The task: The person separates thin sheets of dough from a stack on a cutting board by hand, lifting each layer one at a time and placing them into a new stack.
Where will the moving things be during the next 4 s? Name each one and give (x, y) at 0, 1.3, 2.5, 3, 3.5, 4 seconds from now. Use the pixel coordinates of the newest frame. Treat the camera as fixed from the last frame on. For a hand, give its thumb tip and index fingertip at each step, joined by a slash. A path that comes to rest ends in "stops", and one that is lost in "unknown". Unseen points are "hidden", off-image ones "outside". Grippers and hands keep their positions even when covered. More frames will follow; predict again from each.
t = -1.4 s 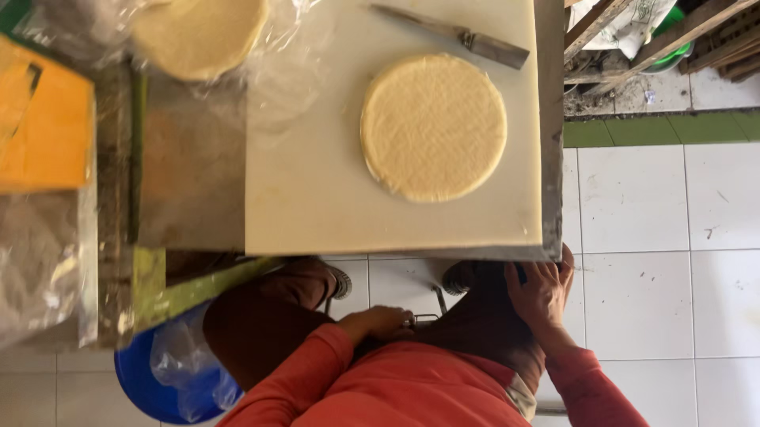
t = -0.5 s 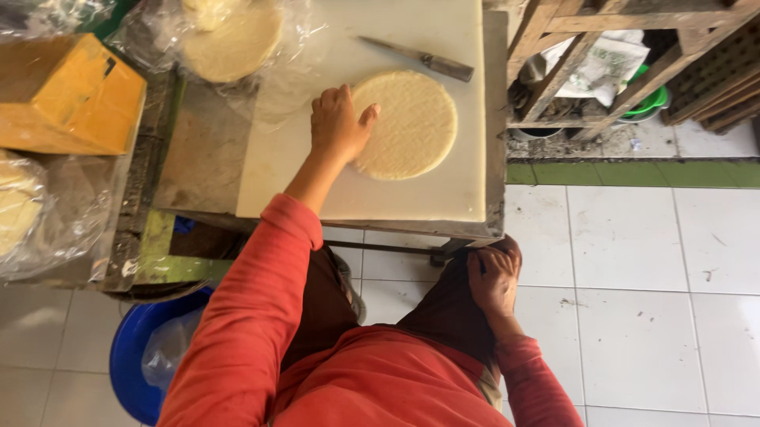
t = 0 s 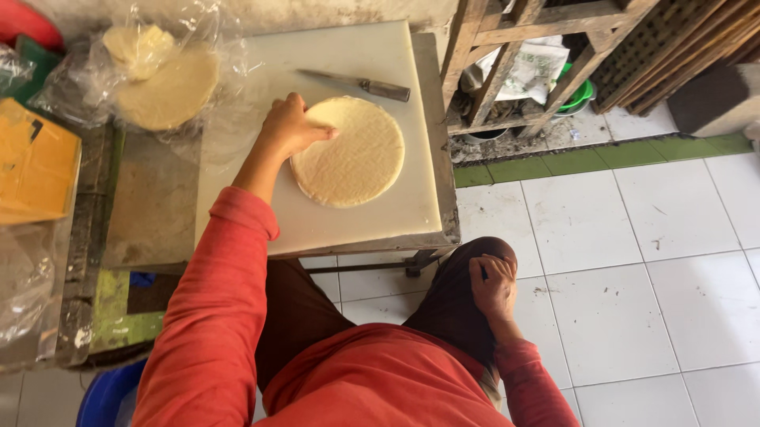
stack of round dough sheets: (348, 152) (307, 202) (299, 194) (249, 189) (291, 199) (263, 179)
left hand: (334, 135)/(299, 107) (316, 182)/(316, 139) (295, 184)/(295, 153) (276, 192)/(243, 137) (282, 192)/(273, 146) (279, 180)/(252, 124)
right hand: (473, 260)/(474, 260) (313, 181)/(297, 143) (322, 155)/(313, 124) (262, 181)/(250, 135) (315, 145)/(311, 101) (273, 173)/(270, 124)

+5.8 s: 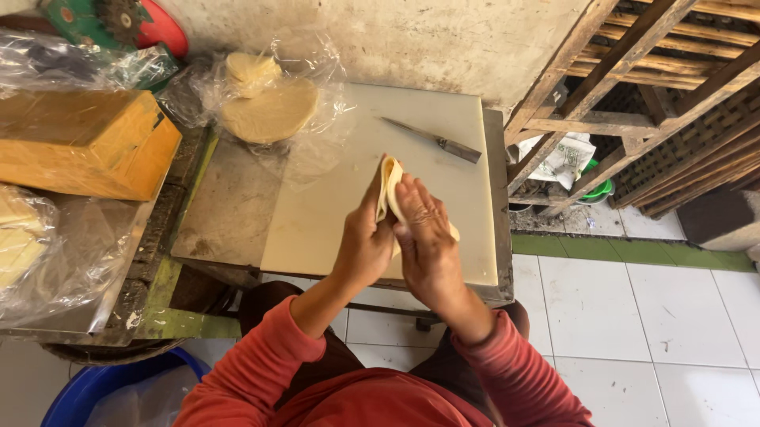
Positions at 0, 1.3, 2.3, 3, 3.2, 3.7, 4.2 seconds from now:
stack of round dough sheets: (394, 199) (397, 205) (398, 211) (391, 214) (407, 221) (393, 222) (388, 211)
left hand: (398, 210)/(387, 161) (399, 212)/(393, 169) (394, 205)/(395, 163) (391, 196)/(387, 155) (407, 225)/(405, 181) (368, 204)/(370, 169) (384, 213)/(378, 172)
right hand: (406, 207)/(411, 168) (412, 205)/(423, 167) (411, 205)/(424, 170) (408, 194)/(415, 165) (417, 184)/(425, 155) (429, 193)/(423, 173) (409, 186)/(412, 159)

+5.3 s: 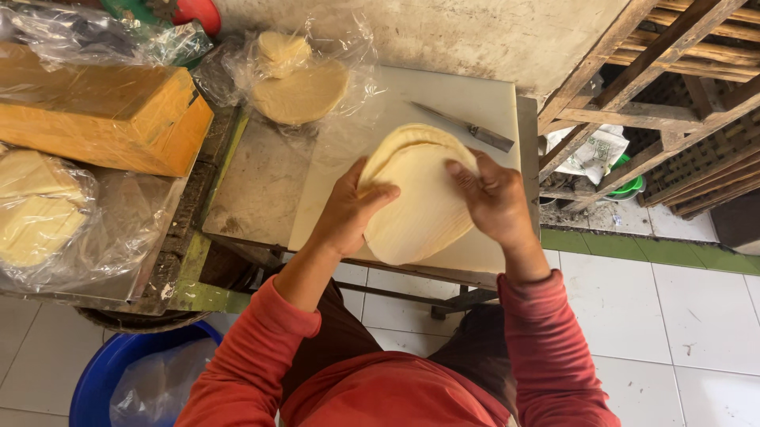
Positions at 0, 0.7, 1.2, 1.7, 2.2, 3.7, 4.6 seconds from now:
stack of round dough sheets: (418, 196) (413, 199) (404, 206) (410, 198) (418, 198) (418, 198) (408, 195)
thin round dough sheet: hidden hidden hidden (418, 201) (412, 189) (357, 197) (455, 146)
left hand: (394, 189)/(396, 166) (395, 191)/(397, 162) (365, 188)/(357, 167) (375, 190)/(379, 183) (390, 201)/(385, 198) (318, 186)/(314, 173) (383, 185)/(364, 170)
right hand: (451, 175)/(453, 158) (440, 152)/(438, 145) (417, 183)/(430, 146) (426, 166)/(426, 139) (383, 221)/(399, 193) (392, 183)/(389, 170) (466, 107)/(460, 106)

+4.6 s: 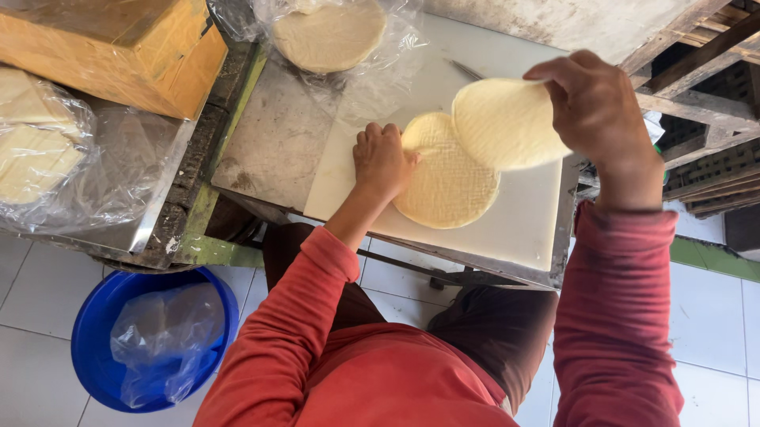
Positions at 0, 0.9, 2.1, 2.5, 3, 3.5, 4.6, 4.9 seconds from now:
stack of round dough sheets: (444, 171) (416, 188) (444, 226) (453, 202) (451, 220) (448, 220) (443, 207) (454, 216)
thin round dough sheet: (513, 123) (498, 124) stops
left hand: (417, 157)/(397, 136) (370, 211)/(364, 180) (448, 237)/(450, 175) (438, 220)/(443, 187) (446, 239)/(455, 188) (440, 227)/(447, 191) (425, 216)/(429, 173) (449, 233)/(452, 177)
right hand: (542, 80)/(535, 77) (449, 176)/(458, 156) (463, 206)/(467, 158) (479, 193)/(486, 156) (467, 220)/(485, 163) (469, 206)/(481, 166) (476, 204)/(476, 168) (473, 205)/(485, 158)

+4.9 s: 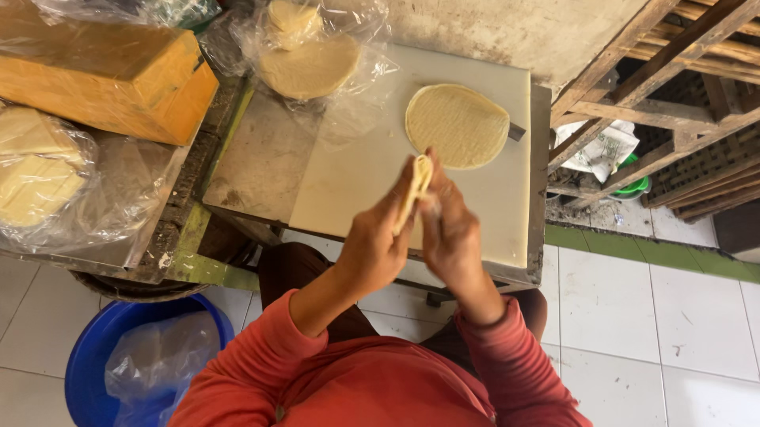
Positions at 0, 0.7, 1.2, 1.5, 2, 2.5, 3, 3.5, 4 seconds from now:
stack of round dough sheets: (416, 196) (419, 223) (396, 206) (395, 195) (412, 214) (402, 206) (394, 208) (410, 201) (407, 210)
left hand: (413, 211)/(407, 156) (410, 234)/(412, 188) (398, 201)/(393, 153) (393, 221)/(393, 163) (396, 220)/(401, 182) (403, 202)/(408, 166) (395, 223)/(381, 158) (415, 222)/(416, 176) (390, 208)/(391, 165)
right hand: (430, 184)/(436, 143) (441, 172)/(440, 138) (427, 197)/(423, 170) (399, 213)/(404, 177) (456, 178)/(443, 155) (431, 203)/(432, 168) (409, 202)/(408, 167) (417, 196)/(419, 165) (440, 185)/(436, 162)

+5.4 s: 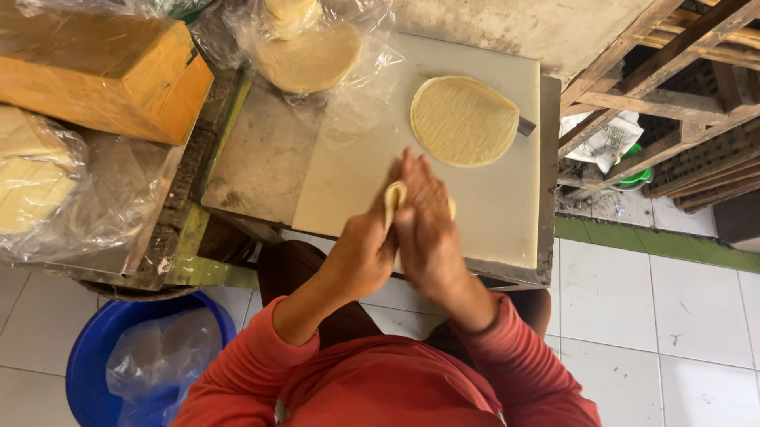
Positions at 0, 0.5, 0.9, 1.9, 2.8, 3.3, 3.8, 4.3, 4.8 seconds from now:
stack of round dough sheets: (397, 204) (386, 210) (389, 200) (383, 221) (409, 223) (391, 205) (409, 205) (396, 212) (403, 215)
left hand: (397, 219)/(396, 159) (383, 200)/(383, 157) (396, 218)/(381, 165) (381, 189)/(382, 145) (394, 216)/(398, 174) (393, 208)/(383, 151) (396, 234)/(409, 167) (383, 209)/(386, 160) (401, 225)/(398, 169)
right hand: (399, 196)/(408, 150) (409, 194)/(411, 153) (402, 209)/(417, 151) (401, 201)/(405, 156) (463, 174)/(441, 134) (410, 204)/(419, 167) (423, 181)/(427, 142) (426, 183)/(420, 155) (395, 222)/(408, 174)

